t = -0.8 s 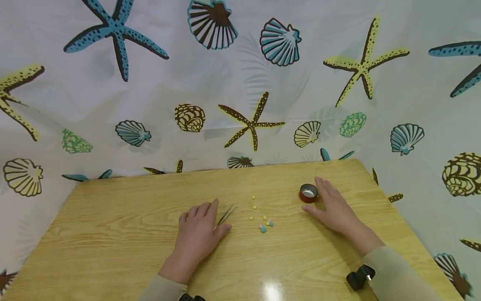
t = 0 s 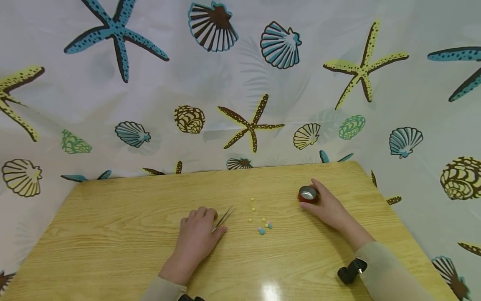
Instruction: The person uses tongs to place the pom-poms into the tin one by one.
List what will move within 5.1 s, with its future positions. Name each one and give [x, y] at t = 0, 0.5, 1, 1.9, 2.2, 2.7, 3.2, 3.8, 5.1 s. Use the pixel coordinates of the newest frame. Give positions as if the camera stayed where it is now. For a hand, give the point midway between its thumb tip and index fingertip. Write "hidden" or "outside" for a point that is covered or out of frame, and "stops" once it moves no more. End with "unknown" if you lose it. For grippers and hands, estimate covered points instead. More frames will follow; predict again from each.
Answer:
metal tweezers: [223, 218] [223, 218] [223, 218] [222, 217] [223, 216] [222, 218] [224, 211] [236, 200] [238, 203]
small round red tin: [308, 195] [308, 195] [307, 196] [300, 206] [297, 208] [294, 210] [292, 210] [290, 208] [287, 208]
right hand: [287, 187] [286, 188] [285, 190] [279, 199] [276, 202] [274, 202] [272, 202] stops

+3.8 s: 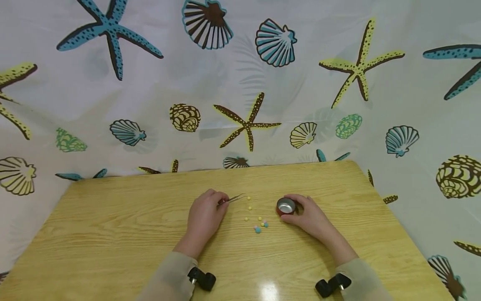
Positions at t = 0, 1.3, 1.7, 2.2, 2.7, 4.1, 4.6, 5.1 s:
metal tweezers: [232, 199] [234, 202] [236, 199] [255, 200] [265, 203] [239, 203] [237, 208] [235, 209]
yellow pom-pom: [249, 198] [248, 198] [250, 196] [269, 198] [279, 202] hidden hidden hidden
left hand: [217, 197] [220, 199] [220, 197] [236, 197] [246, 199] [222, 201] [220, 205] [219, 207]

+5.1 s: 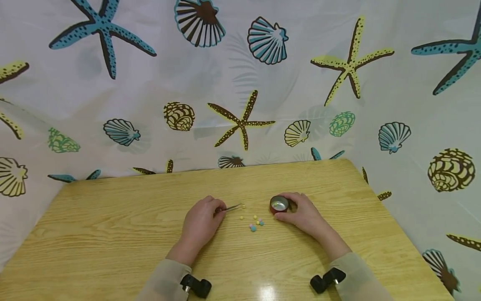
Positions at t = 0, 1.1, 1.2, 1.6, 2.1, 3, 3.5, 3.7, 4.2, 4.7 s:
metal tweezers: [231, 208] [229, 210] [229, 210] [228, 209] [228, 209] [248, 200] [261, 204] [263, 204] [264, 206] [259, 202]
yellow pom-pom: [243, 206] [243, 206] [243, 206] [243, 206] [242, 206] [261, 198] [273, 202] [276, 203] [277, 206] hidden
left hand: [215, 206] [213, 207] [213, 207] [213, 207] [213, 207] [229, 199] [241, 200] [243, 201] [244, 202] [238, 200]

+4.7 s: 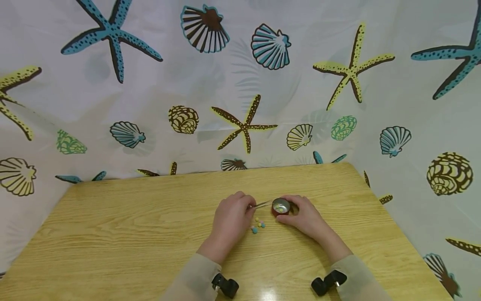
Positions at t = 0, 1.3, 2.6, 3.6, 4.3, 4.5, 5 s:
metal tweezers: [261, 205] [231, 216] [230, 221] [232, 217] [245, 208] [250, 206] [263, 206]
yellow pom-pom: [243, 219] [243, 219] [243, 220] [245, 214] [258, 204] [263, 203] [276, 203]
left hand: [241, 202] [214, 213] [214, 219] [215, 214] [226, 205] [231, 204] [244, 203]

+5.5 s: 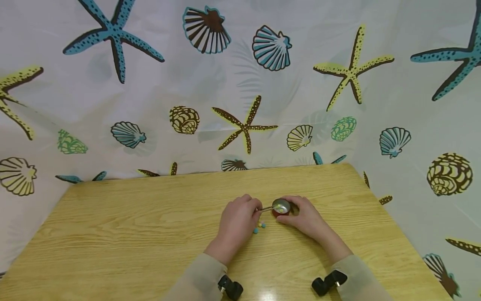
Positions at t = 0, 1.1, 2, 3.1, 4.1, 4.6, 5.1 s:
metal tweezers: [267, 209] [259, 207] [244, 216] [243, 220] [244, 218] [246, 211] [256, 204]
yellow pom-pom: [257, 219] [257, 219] [257, 219] [256, 218] [257, 215] [258, 207] [268, 201]
left hand: [247, 205] [239, 204] [226, 212] [225, 216] [226, 213] [228, 208] [237, 202]

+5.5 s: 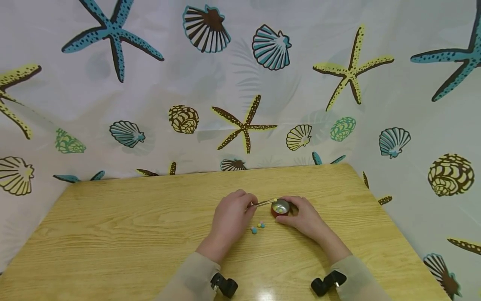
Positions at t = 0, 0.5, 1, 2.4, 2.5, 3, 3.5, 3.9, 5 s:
metal tweezers: [262, 203] [266, 205] [267, 206] [249, 212] [248, 213] [247, 220] [245, 223] [246, 222] [246, 216]
left hand: [243, 200] [246, 201] [247, 203] [230, 209] [229, 210] [228, 215] [227, 218] [227, 218] [227, 213]

